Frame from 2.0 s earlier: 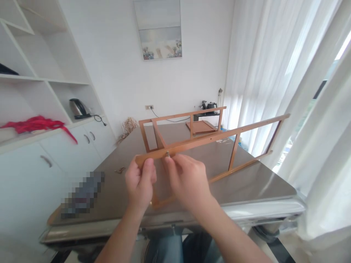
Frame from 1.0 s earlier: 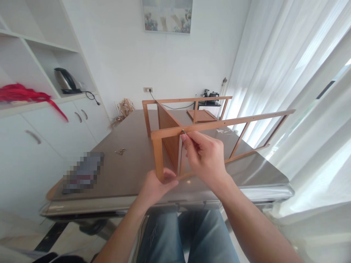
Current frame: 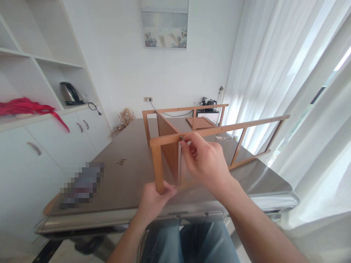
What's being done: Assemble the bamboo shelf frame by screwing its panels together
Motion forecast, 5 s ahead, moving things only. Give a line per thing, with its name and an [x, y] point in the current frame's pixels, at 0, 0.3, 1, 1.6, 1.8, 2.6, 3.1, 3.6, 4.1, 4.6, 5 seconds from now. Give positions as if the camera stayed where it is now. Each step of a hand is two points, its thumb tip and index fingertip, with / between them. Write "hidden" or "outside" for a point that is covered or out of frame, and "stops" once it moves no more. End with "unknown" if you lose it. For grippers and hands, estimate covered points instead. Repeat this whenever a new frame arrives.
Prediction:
bamboo shelf frame: [193, 141] [193, 141] [191, 137] stops
small metal hex key: [183, 140] [181, 140] [191, 178] [179, 181] [178, 180] [177, 178] stops
left hand: [175, 190]/[172, 192] [175, 190]/[173, 192] [172, 182]/[164, 182] [169, 174]/[163, 174] stops
right hand: [185, 145]/[185, 148] [185, 147]/[186, 152] [194, 180]/[191, 179] [182, 186]/[179, 186] [181, 185]/[178, 184] [179, 182]/[178, 185] [178, 182]/[178, 189] [177, 180]/[176, 189] [174, 179]/[174, 189] stops

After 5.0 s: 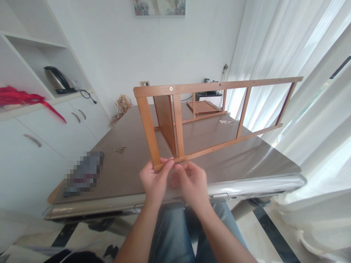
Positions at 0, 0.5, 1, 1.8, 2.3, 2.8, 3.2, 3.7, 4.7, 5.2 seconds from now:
right hand: [176, 164]/[177, 174] [177, 166]/[178, 180] [179, 167]/[177, 180] [178, 165]/[176, 185] [178, 165]/[174, 183] [178, 166]/[178, 181] [177, 166]/[178, 183] [177, 165]/[174, 177] [177, 165]/[176, 179] [176, 164]/[174, 175]

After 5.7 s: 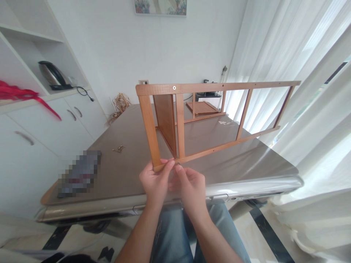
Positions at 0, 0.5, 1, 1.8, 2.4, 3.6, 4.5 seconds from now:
bamboo shelf frame: [192, 117] [192, 117] [193, 118] [199, 126] [202, 127] stops
small metal hex key: [178, 164] [178, 164] [179, 165] [185, 148] [191, 129] stops
left hand: [172, 161]/[167, 162] [172, 161]/[167, 162] [172, 161]/[167, 162] [178, 175]/[172, 176] [168, 163]/[165, 157] [163, 131]/[169, 129] [164, 130]/[168, 129]
right hand: [175, 167]/[174, 175] [177, 166]/[174, 179] [180, 168]/[175, 177] [204, 164]/[198, 166] [198, 134]/[200, 151] [196, 134]/[206, 151] [192, 134]/[189, 145]

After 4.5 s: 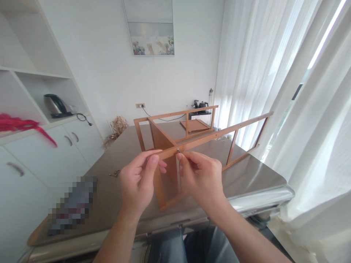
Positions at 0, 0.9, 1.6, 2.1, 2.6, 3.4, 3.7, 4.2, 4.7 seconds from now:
bamboo shelf frame: [189, 148] [188, 148] [191, 148] [196, 149] [191, 149] [186, 146] [188, 145] stops
small metal hex key: [179, 151] [178, 151] [178, 151] [204, 163] [222, 172] [212, 181] [213, 179] [223, 177] [224, 176]
left hand: [158, 155]/[161, 153] [158, 155]/[162, 153] [158, 155]/[162, 154] [147, 156]/[152, 155] [155, 187]/[150, 186] [135, 182]/[133, 188] stops
right hand: [181, 156]/[179, 165] [179, 156]/[177, 166] [180, 156]/[180, 167] [193, 174]/[193, 186] [225, 166]/[221, 167] [210, 173]/[208, 179] [210, 172]/[210, 178] [219, 165]/[220, 174] [221, 164]/[221, 173]

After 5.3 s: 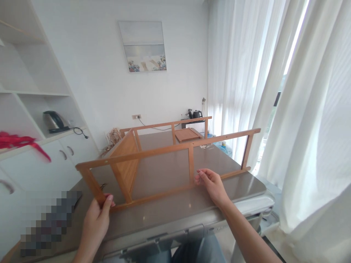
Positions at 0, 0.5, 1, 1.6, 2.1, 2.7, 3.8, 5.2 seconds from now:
bamboo shelf frame: [166, 159] [165, 156] [169, 142] [169, 142] [169, 142] [155, 125] [137, 95] [114, 108]
left hand: [112, 196]/[111, 197] [106, 199]/[104, 200] [152, 204]/[155, 200] [176, 192]/[176, 196] [174, 183]/[173, 187] [173, 168]/[165, 172] [154, 123]/[151, 132] [145, 122]/[149, 131]
right hand: [201, 171]/[197, 173] [201, 170]/[199, 174] [213, 170]/[209, 175] [221, 177]/[221, 179] [225, 178]/[226, 184] [214, 146]/[214, 152] [185, 163]/[186, 164] [149, 154]/[150, 158]

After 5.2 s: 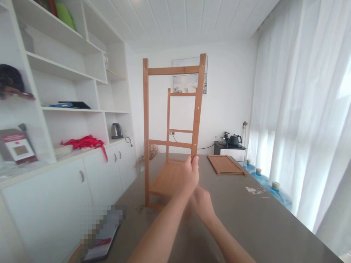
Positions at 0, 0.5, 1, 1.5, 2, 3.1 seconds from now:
bamboo shelf frame: [175, 146] [174, 147] [181, 145] [182, 145] [180, 145] [189, 145]
flat bamboo shelf panel: [225, 164] [225, 164] [225, 164] [225, 164] [226, 164] [238, 163]
left hand: [196, 157]/[196, 166] [195, 165]/[198, 165] [161, 184]/[163, 185] [162, 192]/[162, 193] [162, 194]/[161, 195] [176, 205]/[177, 205]
right hand: [192, 191]/[192, 195] [196, 188]/[200, 196] [202, 187]/[204, 187] [221, 179]/[223, 176] [221, 173]/[222, 170] [255, 172]/[258, 171]

